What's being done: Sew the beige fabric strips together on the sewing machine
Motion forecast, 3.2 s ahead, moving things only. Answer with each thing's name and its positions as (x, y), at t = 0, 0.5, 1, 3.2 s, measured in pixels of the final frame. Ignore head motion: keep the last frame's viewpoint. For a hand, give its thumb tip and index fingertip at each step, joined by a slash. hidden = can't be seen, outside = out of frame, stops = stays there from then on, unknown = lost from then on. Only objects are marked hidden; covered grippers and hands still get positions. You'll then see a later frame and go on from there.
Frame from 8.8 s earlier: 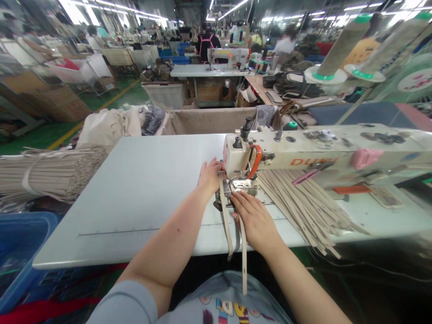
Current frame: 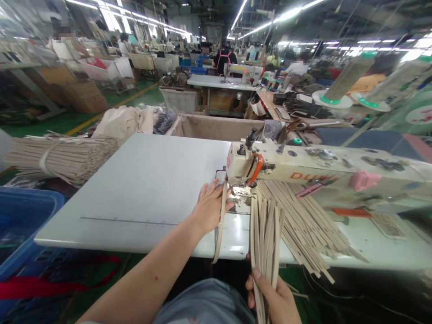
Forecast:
bunch of beige fabric strips: (265, 248) (261, 249) (257, 244) (260, 245)
right hand: (250, 266)/(250, 275) (248, 264)/(247, 286) (242, 256)/(241, 276) (251, 258)/(245, 265)

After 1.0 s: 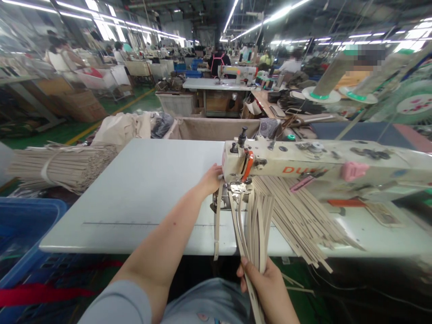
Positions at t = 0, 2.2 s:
left hand: (224, 179)/(230, 176) (225, 195)/(226, 171)
right hand: (240, 251)/(241, 271) (249, 252)/(245, 259)

